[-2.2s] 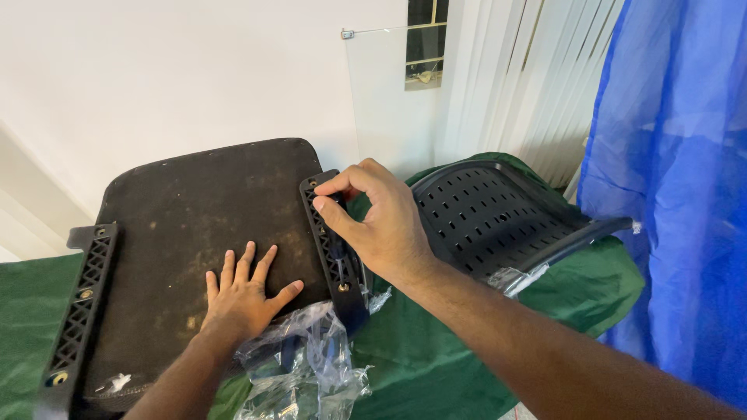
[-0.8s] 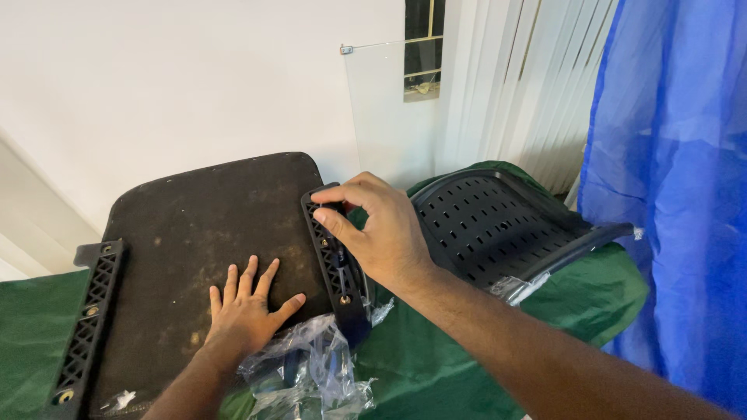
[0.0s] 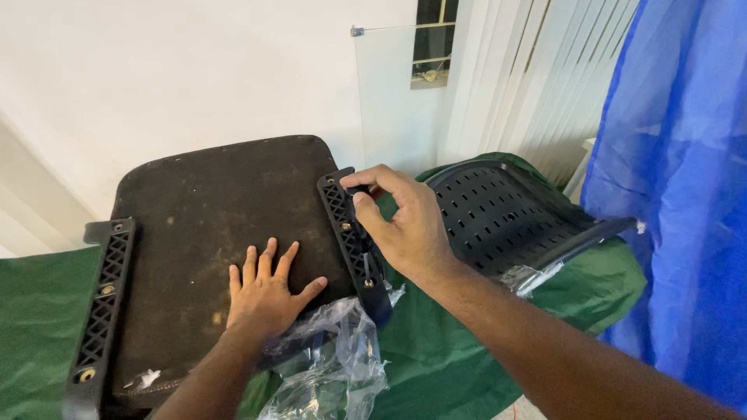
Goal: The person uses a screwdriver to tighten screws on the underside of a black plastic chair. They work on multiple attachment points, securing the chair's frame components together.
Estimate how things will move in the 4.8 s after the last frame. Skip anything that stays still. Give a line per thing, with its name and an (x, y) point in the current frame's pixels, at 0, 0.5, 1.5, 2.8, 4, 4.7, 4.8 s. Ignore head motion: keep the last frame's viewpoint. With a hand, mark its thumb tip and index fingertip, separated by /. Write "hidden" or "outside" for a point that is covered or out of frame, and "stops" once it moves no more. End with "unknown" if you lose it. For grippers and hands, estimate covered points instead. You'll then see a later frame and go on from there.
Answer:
right hand: (353, 196)/(346, 183) (350, 205)/(353, 187) (355, 193)/(355, 176) (355, 196)/(363, 180) (364, 193)/(362, 176) (350, 193)/(351, 179) (356, 191)/(356, 173)

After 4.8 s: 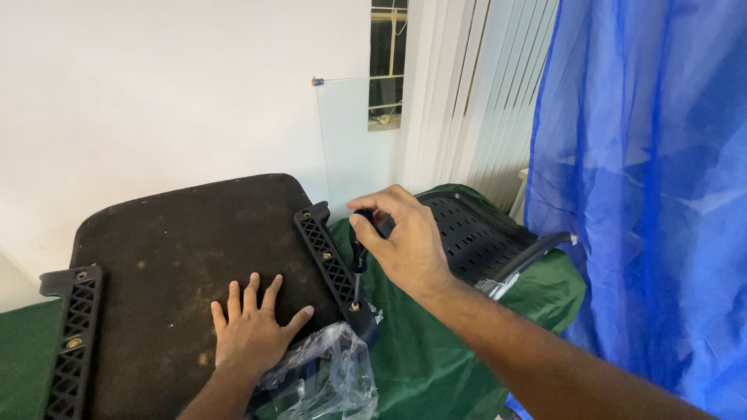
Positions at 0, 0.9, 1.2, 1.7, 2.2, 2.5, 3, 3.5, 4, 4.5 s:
right hand: (355, 220)/(354, 205) (353, 225)/(357, 213) (361, 219)/(358, 206) (351, 228)/(356, 211) (355, 228)/(356, 210) (362, 228)/(359, 207) (370, 227)/(368, 209) (364, 228)/(363, 208) (372, 228)/(368, 208) (364, 231)/(366, 210)

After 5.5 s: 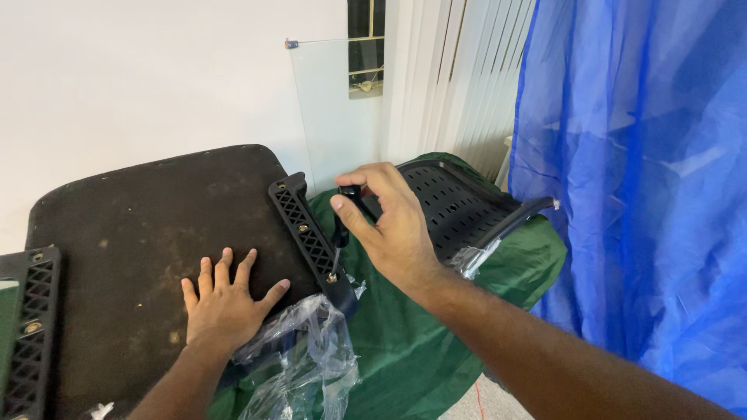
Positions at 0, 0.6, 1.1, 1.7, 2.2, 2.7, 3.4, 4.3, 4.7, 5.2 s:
black-handled screwdriver: (342, 230) (336, 224) (339, 223) (335, 208) (339, 203) (344, 209) (342, 211) (343, 201) (340, 214) (339, 215)
left hand: (284, 284)/(249, 252) (315, 277)/(317, 257) (326, 280)/(326, 274) (335, 278)/(327, 271) (287, 274)/(277, 259) (279, 280)/(264, 260) stops
right hand: (339, 202)/(340, 182) (329, 210)/(332, 178) (334, 204)/(335, 175) (324, 184)/(322, 156) (331, 180)/(329, 155) (334, 185)/(330, 160) (327, 195)/(320, 166) (332, 175)/(330, 154) (321, 195)/(319, 172) (321, 200)/(315, 180)

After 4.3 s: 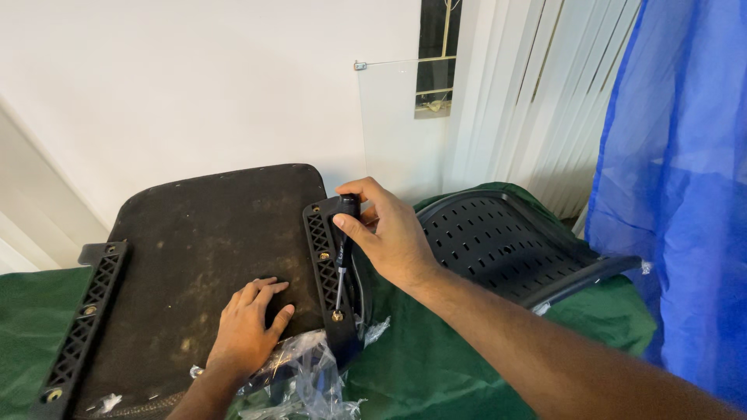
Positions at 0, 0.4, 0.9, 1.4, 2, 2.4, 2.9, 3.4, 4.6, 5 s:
black-handled screwdriver: (345, 247) (332, 265) (329, 267) (334, 263) (335, 262) (334, 254) (337, 242) (304, 253) outside outside
brass screw: (337, 314) (337, 314) (337, 314) (337, 314) (337, 314) (333, 310) (327, 303) (227, 336) outside outside
left hand: (289, 309)/(282, 284) (288, 310)/(281, 285) (288, 309)/(280, 284) (287, 311)/(280, 284) (297, 304)/(300, 293) (327, 321)/(330, 312) (324, 309)/(324, 303) (227, 341)/(238, 323) outside outside
right hand: (334, 219)/(339, 195) (314, 243)/(317, 217) (311, 249)/(311, 226) (322, 234)/(325, 212) (325, 237)/(322, 211) (327, 239)/(328, 202) (331, 223)/(337, 187) (315, 205)/(320, 206) outside outside

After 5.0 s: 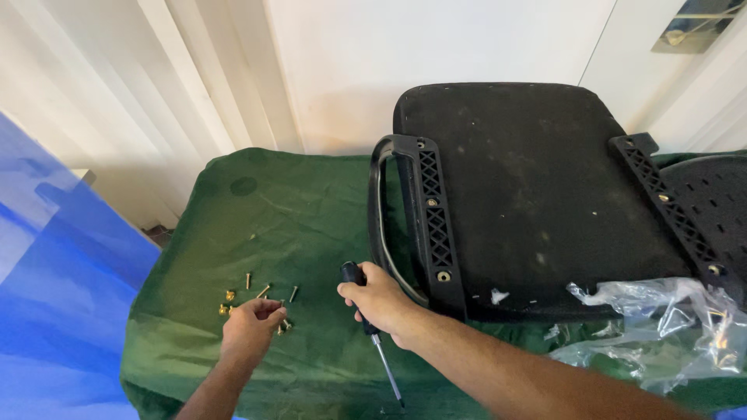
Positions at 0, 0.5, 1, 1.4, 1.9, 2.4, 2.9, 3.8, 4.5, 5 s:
black-handled screwdriver: (370, 327) (378, 357) (364, 328) (431, 203) (487, 161) (487, 163) (487, 163) (466, 171) stops
brass screw: (282, 303) (300, 303) hidden hidden hidden hidden hidden hidden hidden hidden
left hand: (282, 313)/(277, 309) (297, 309)/(292, 307) (313, 280)/(308, 282) (400, 240)/(404, 248) (443, 226)/(418, 228) (440, 227)/(420, 231) (441, 227)/(421, 232) (441, 228)/(429, 235) (448, 239)/(422, 229) (446, 237)/(421, 230)
right hand: (341, 291)/(345, 286) (353, 317)/(361, 312) (344, 277)/(357, 280) (428, 155)/(437, 147) (487, 129)/(502, 119) (489, 131)/(500, 123) (486, 134)/(497, 116) (454, 146)/(464, 128) (434, 131)/(451, 161) (440, 145)/(458, 128)

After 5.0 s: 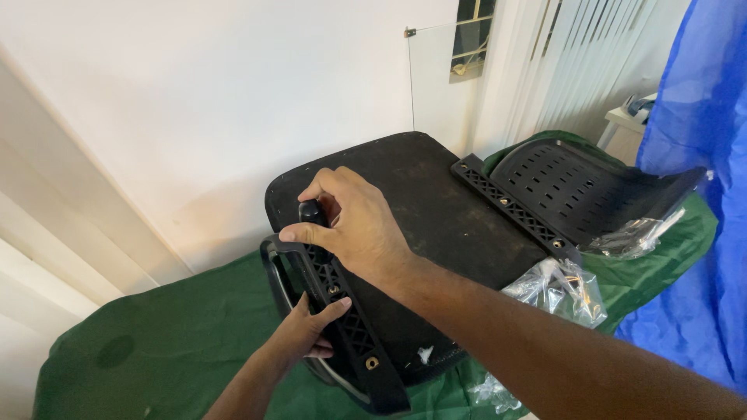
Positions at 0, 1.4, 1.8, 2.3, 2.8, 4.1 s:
black-handled screwdriver: (320, 246) (325, 240) (320, 235) (321, 237) (326, 236) (333, 236)
right hand: (287, 231)/(303, 205) (301, 232)/(300, 205) (303, 210)/(297, 184) (302, 210)/(302, 191) (306, 224)/(305, 201) (306, 219)/(314, 193)

